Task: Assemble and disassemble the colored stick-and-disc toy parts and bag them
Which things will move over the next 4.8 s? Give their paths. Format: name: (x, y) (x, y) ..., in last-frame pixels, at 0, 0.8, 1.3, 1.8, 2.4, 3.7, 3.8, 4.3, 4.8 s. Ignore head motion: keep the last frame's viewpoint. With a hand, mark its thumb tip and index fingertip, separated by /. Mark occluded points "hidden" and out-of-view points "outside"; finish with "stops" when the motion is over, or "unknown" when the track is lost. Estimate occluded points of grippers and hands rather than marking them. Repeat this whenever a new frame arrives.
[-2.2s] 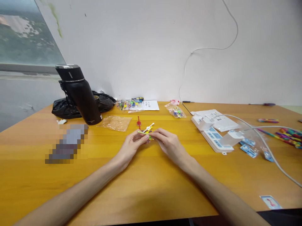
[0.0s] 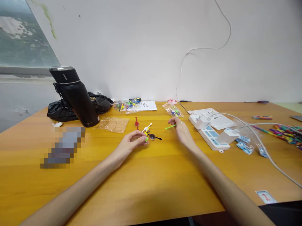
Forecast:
green toy stick: (170, 127) (158, 125) stops
green toy disc: (146, 139) (147, 139) (149, 138) (152, 136) (179, 129) stops
black toy stick: (157, 137) (157, 137) (157, 137) (157, 137) (157, 137) (149, 142) (150, 141) (142, 136) (137, 139)
black toy disc: (152, 136) (152, 136) (152, 136) (152, 136) (152, 136) (146, 142) (147, 141) (144, 141) (141, 141)
left hand: (147, 137)/(145, 137) (148, 138)/(147, 138) (148, 137)/(146, 137) (145, 133)/(146, 134) (141, 140)/(145, 136) (147, 146)/(149, 140) (146, 144)/(148, 141) (144, 141)/(147, 140) (145, 142)/(145, 144)
right hand: (174, 118)/(168, 124) (164, 124)/(164, 122) (148, 142)/(146, 138) (152, 138)/(150, 134) (179, 127)/(178, 125) (147, 148)/(144, 139) (147, 147)/(145, 136) (147, 144)/(142, 139) (148, 144)/(142, 141)

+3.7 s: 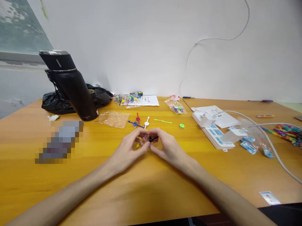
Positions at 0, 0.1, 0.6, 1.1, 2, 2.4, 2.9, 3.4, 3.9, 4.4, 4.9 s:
black toy stick: (153, 139) (153, 138) (145, 133) (140, 135) (141, 138) (147, 139) (165, 121) (157, 117) (161, 117) stops
black toy disc: (150, 139) (150, 138) (148, 138) (145, 137) (146, 141) (146, 146) (148, 146) (150, 142) (148, 137) (179, 115) (182, 122)
yellow toy disc: (149, 131) (149, 131) (149, 131) (149, 131) (149, 131) (149, 131) (149, 131) (149, 131) (149, 131) (149, 131) (144, 139)
left hand: (151, 143)/(152, 137) (150, 141)/(151, 137) (148, 138)/(150, 136) (148, 139)/(148, 140) (148, 145)/(145, 148) (150, 151)/(146, 151) (148, 149)/(154, 145) (151, 147)/(153, 138) (147, 139)/(147, 134) (143, 143)/(147, 142) (139, 140)/(144, 140)
right hand: (150, 145)/(147, 136) (150, 144)/(148, 133) (150, 141)/(144, 135) (152, 141)/(145, 138) (149, 143)/(145, 141) (149, 138)/(147, 143) (166, 122)/(159, 119) (161, 118)/(156, 116) (149, 145)/(143, 135) (177, 118)/(173, 115) (183, 123)/(179, 119)

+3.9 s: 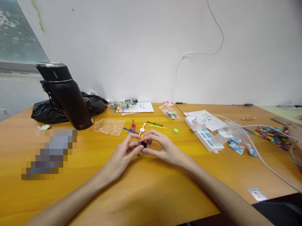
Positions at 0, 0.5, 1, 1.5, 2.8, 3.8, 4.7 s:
black toy disc: (144, 144) (172, 121) (175, 128) stops
yellow toy stick: (143, 140) (143, 140) (143, 145) (145, 148) (141, 141) (135, 142) (143, 151)
yellow toy disc: hidden (139, 145) (140, 147) (141, 148) (142, 142) (139, 144) (142, 151)
left hand: (143, 146)/(143, 141) (139, 151)/(143, 149) (135, 147)/(140, 147) (137, 146)/(139, 148) (143, 144)/(144, 143) (143, 146)/(142, 152) (145, 158)/(146, 159)
right hand: (145, 152)/(139, 142) (171, 124)/(166, 121) (177, 128)/(173, 125) (178, 128)/(173, 127) (146, 146)/(145, 146) (145, 146)/(141, 146) (141, 154)/(143, 151)

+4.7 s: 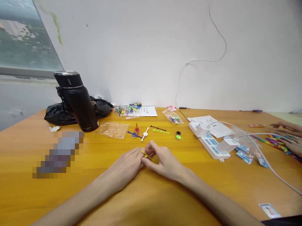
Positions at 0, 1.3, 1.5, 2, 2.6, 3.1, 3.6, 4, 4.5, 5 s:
yellow toy stick: (146, 155) (152, 142) (152, 137) (156, 127) (158, 129) stops
yellow toy disc: (145, 155) (143, 151) (144, 150) (145, 155) (146, 149) (170, 127) (175, 128) (179, 130) (184, 131) (184, 131)
left hand: (148, 163)/(148, 163) (148, 154)/(146, 160) (148, 154)/(147, 155) (150, 158)/(148, 155) (148, 155)/(146, 146) (141, 149)/(144, 143) (137, 149)/(144, 145) (137, 153)/(145, 143) (140, 149)/(146, 142) (144, 158)/(155, 146)
right hand: (144, 158)/(146, 155) (150, 143)/(152, 150) (156, 139)/(152, 142) (160, 129)/(157, 127) (145, 157)/(142, 150) (167, 128)/(167, 127) (182, 130)/(182, 129) (178, 124)/(177, 127) (152, 141)/(151, 145) (151, 139)/(152, 146)

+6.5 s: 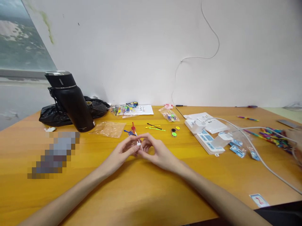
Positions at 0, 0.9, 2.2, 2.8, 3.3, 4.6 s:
white toy disc: (139, 144) (136, 147) (134, 149) (138, 145) (139, 146) hidden
left hand: (140, 146)/(142, 142) (140, 150)/(137, 153) (139, 151)/(135, 155) (140, 146)/(140, 148) (141, 147)/(139, 154) (142, 158)/(139, 160)
right hand: (139, 153)/(135, 140) (140, 152)/(137, 151) (139, 153)/(138, 156) (141, 146)/(139, 145) (142, 148)/(140, 148) (138, 149)/(142, 152)

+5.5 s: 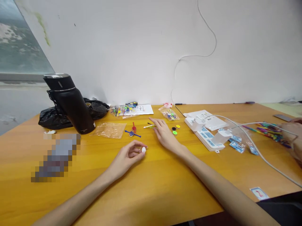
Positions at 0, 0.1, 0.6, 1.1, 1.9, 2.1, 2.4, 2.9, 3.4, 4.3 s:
white toy disc: (143, 149) (142, 145) (144, 144) (172, 121) (172, 124) stops
blue stick-and-disc toy: (132, 134) (132, 134) (132, 134) (132, 134) (132, 133) (136, 133) (138, 134) (137, 145) (140, 143) (141, 150)
left hand: (146, 151)/(145, 147) (144, 148)/(144, 144) (140, 143)/(143, 142) (135, 142)/(136, 139) (129, 144)/(134, 135) (129, 145)/(137, 138) (131, 147)/(140, 139) (137, 150)/(142, 143) (139, 143)/(140, 141) (143, 153)/(140, 150)
right hand: (154, 128)/(148, 119) (151, 135)/(144, 127) (145, 147)/(141, 142) (172, 122)/(171, 119) (169, 124)/(164, 125) (158, 132)/(153, 133) (148, 144)/(141, 141) (145, 148)/(140, 148) (142, 152)/(140, 142) (143, 150)/(143, 152)

